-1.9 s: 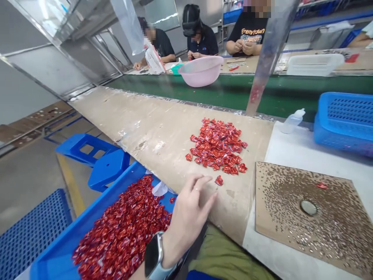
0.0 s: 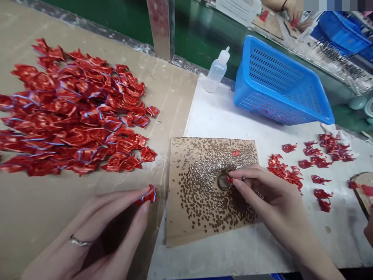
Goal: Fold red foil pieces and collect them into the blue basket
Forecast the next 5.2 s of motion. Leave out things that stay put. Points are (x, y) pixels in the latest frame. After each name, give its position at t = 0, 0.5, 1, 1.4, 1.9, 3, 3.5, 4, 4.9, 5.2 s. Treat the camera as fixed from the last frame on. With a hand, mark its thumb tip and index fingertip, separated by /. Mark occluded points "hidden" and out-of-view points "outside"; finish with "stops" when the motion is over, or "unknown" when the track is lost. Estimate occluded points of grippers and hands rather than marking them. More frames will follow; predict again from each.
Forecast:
red foil piece with blue stripe: (149, 194) (168, 196) (193, 198) (202, 197) (201, 197) (223, 203) (241, 196) hidden hidden hidden
small red piece: (230, 180) (229, 178) (250, 187) (236, 180) (234, 182) (234, 201) (250, 195) hidden hidden hidden
right hand: (238, 181)/(230, 179) (237, 181)/(229, 178) (253, 184)/(249, 180) (245, 183)/(248, 186) (241, 181)/(248, 184) (237, 200)/(249, 207) (256, 192)/(270, 194) (300, 151)/(298, 153) (282, 161)/(276, 164) (278, 166)/(278, 165)

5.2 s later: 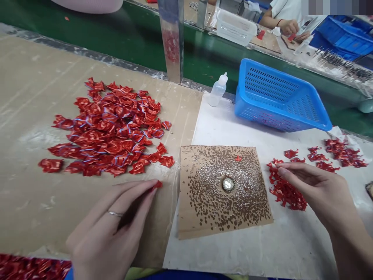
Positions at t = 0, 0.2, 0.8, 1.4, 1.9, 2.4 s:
red foil piece with blue stripe: hidden (154, 189) (162, 192) (176, 194) (213, 201) (220, 202)
small red piece: hidden hidden (246, 180) (233, 184) (246, 196) (230, 202)
right hand: (276, 169)/(277, 169) (270, 170)/(268, 167) (251, 180)/(245, 174) (238, 183)/(231, 178) (248, 190)/(244, 185) (232, 203)/(235, 193)

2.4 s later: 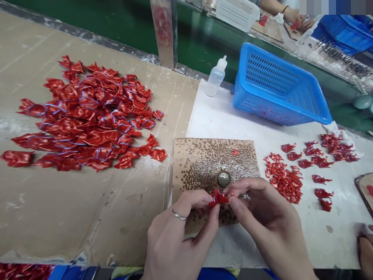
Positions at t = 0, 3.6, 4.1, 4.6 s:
small red piece: hidden hidden (274, 188) (227, 179)
left hand: (208, 205)/(213, 202) (155, 175)/(165, 171) unknown
right hand: (228, 199)/(232, 189) (279, 204)/(276, 205) (274, 187)/(265, 180) (235, 177)/(235, 182)

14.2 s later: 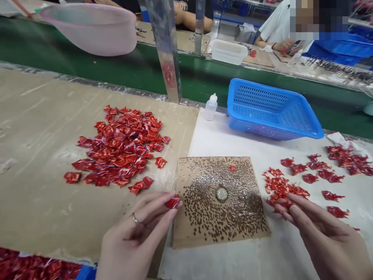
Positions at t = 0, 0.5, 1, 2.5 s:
red foil piece with blue stripe: (173, 202) (169, 207) (166, 204) (229, 220)
small red piece: (284, 203) (225, 192) (222, 192) (240, 220)
left hand: (176, 210)/(176, 199) (166, 220)/(170, 208) (164, 211)/(163, 200) (223, 228)/(223, 237)
right hand: (287, 205)/(283, 197) (230, 193)/(222, 191) (230, 194)/(221, 190) (245, 221)/(246, 217)

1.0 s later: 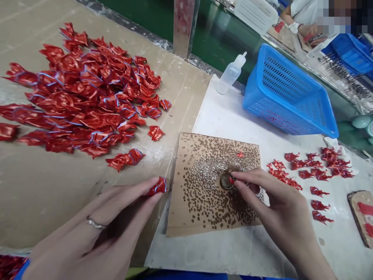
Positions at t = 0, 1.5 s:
red foil piece with blue stripe: (159, 187) (238, 212)
small red piece: (231, 180) (253, 213)
left hand: (155, 195)/(154, 181) (229, 219)/(234, 231)
right hand: (239, 183)/(230, 177) (256, 213)/(262, 211)

